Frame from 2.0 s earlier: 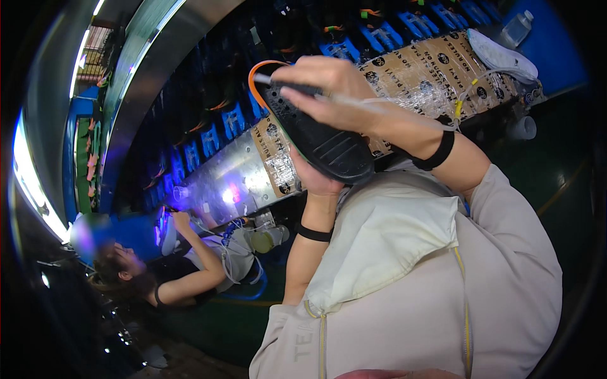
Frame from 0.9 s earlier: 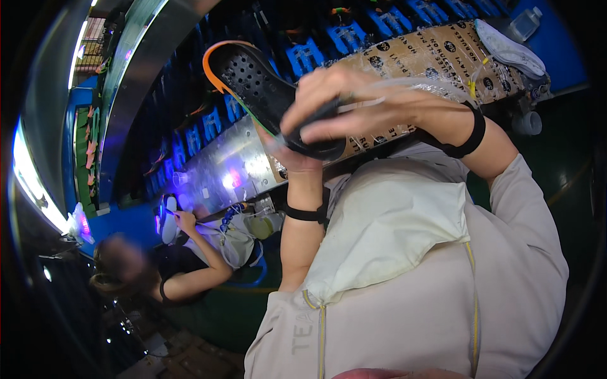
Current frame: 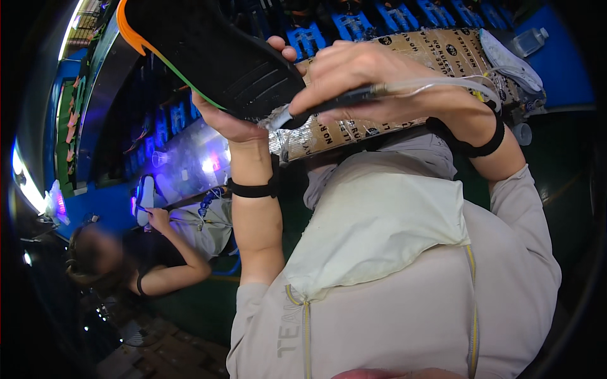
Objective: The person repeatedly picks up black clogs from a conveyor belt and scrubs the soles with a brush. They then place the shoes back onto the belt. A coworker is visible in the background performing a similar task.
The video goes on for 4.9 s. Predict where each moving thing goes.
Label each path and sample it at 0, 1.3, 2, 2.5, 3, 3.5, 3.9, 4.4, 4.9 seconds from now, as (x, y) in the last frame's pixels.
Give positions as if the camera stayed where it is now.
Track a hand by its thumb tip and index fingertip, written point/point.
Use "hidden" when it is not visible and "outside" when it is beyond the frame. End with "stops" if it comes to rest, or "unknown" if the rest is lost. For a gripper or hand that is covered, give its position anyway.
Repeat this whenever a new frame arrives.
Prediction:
black shoe sole with orange and green trim: (216, 59) (309, 59) (304, 76) (295, 70) (318, 79) hidden hidden hidden hidden
black-handled brush with clear tube: (324, 104) (351, 68) (356, 55) (376, 54) (405, 50) (404, 62) (406, 62) (413, 67) (411, 66)
left hand: (184, 92)/(253, 33) (274, 48)/(311, 40) (268, 90)/(300, 68) (291, 92)/(290, 67) (267, 80)/(319, 63) unknown
right hand: (327, 134)/(304, 122) (350, 84)/(335, 72) (347, 71)/(337, 69) (366, 61)/(360, 58) (403, 55)/(402, 42) (400, 66)/(400, 54) (405, 64)/(402, 54) (412, 71)/(409, 60) (410, 70)/(408, 59)

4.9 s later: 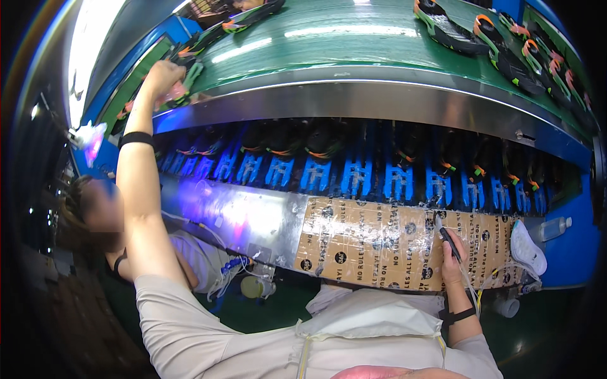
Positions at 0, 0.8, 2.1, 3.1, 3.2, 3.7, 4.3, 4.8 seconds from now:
black shoe sole with orange and green trim: (187, 81) (314, 201) (370, 243) (333, 217) (329, 214) (307, 195) (369, 186) (402, 189)
black-handled brush with clear tube: (448, 239) (442, 230) (398, 223) (366, 280) (367, 274) (372, 297) (393, 276) (394, 277)
left hand: (178, 71)/(176, 78) (307, 205)/(328, 181) (336, 223)/(371, 210) (304, 214)/(352, 198) (300, 213)/(351, 197) (261, 185)/(331, 169) (328, 150)/(381, 143) (415, 167)/(410, 179)
right hand: (446, 243)/(449, 231) (441, 232)/(438, 223) (382, 232)/(384, 216) (361, 279)/(357, 266) (361, 278)/(358, 265) (365, 304)/(356, 293) (383, 282)/(376, 272) (389, 281)/(378, 274)

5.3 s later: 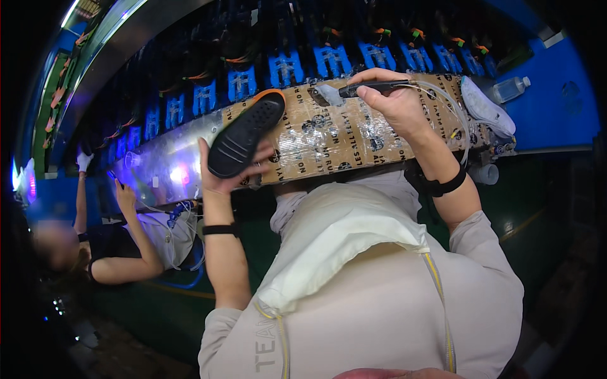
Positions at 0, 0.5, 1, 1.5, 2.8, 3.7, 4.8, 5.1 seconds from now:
black shoe sole with orange and green trim: (246, 134) (287, 123) (282, 113) (275, 116) (221, 89) (265, 80) (287, 99) (282, 94)
black-handled brush with clear tube: (360, 90) (311, 74) (319, 149) (283, 88) (295, 156) (334, 166) (350, 42) (310, 134)
left hand: (198, 136)/(252, 126) (261, 134)/(304, 119) (262, 130)/(291, 110) (251, 131)/(293, 103) (207, 119)/(243, 79) (217, 68)/(286, 58) (249, 97)/(300, 96) (243, 99)/(281, 87)
right hand: (355, 91)/(348, 86) (299, 81)/(299, 75) (315, 160)/(309, 153) (281, 103)/(266, 85) (297, 171)/(280, 163) (329, 177)/(306, 166) (336, 53)/(333, 43) (308, 138)/(292, 124)

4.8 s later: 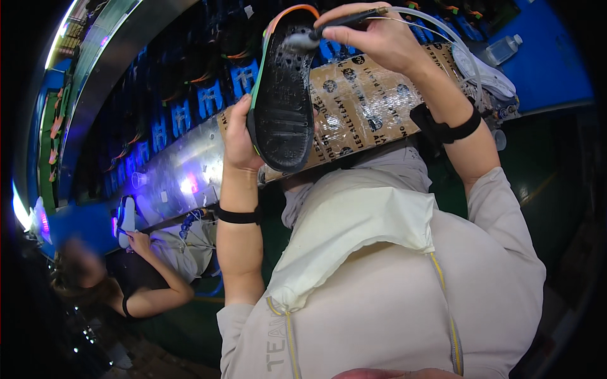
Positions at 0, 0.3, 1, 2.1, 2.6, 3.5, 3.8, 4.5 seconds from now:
black shoe sole with orange and green trim: (284, 92) (278, 88) (267, 88) outside outside outside outside hidden
black shoe sole with orange and green trim: hidden hidden hidden hidden (70, 93) (76, 105) (83, 97) (290, 120)
black-handled brush with clear tube: (337, 25) (311, 120) (345, 73) (364, 90) (369, 93) (354, 95) (365, 90) (306, 75)
left hand: (246, 94)/(296, 86) (240, 98)/(276, 80) (266, 118)/(269, 90) outside (64, 117)/(55, 119) (56, 104)/(58, 111) (91, 107)/(85, 101) (246, 124)/(286, 94)
right hand: (324, 37)/(320, 28) (310, 124)/(291, 113) (335, 79)/(333, 74) (361, 95)/(358, 84) (364, 97)/(361, 86) (350, 102)/(346, 88) (356, 94)/(354, 85) (296, 82)/(289, 78)

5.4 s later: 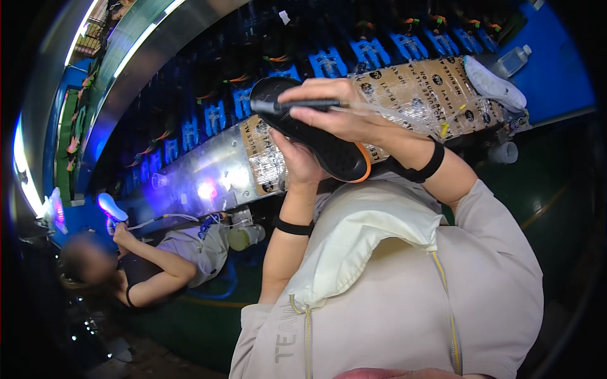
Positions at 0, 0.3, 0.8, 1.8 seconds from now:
black shoe sole with orange and green trim: (311, 131) (305, 131) (263, 123) (255, 81)
black-handled brush with clear tube: (299, 105) (302, 101) (307, 124) (330, 139)
left hand: (265, 129)/(295, 99) (258, 129)/(292, 96) (224, 127)/(261, 90) (180, 84)/(254, 38)
right hand: (298, 115)/(287, 103) (304, 111)/(293, 101) (306, 146)/(295, 132) (322, 152)/(305, 141)

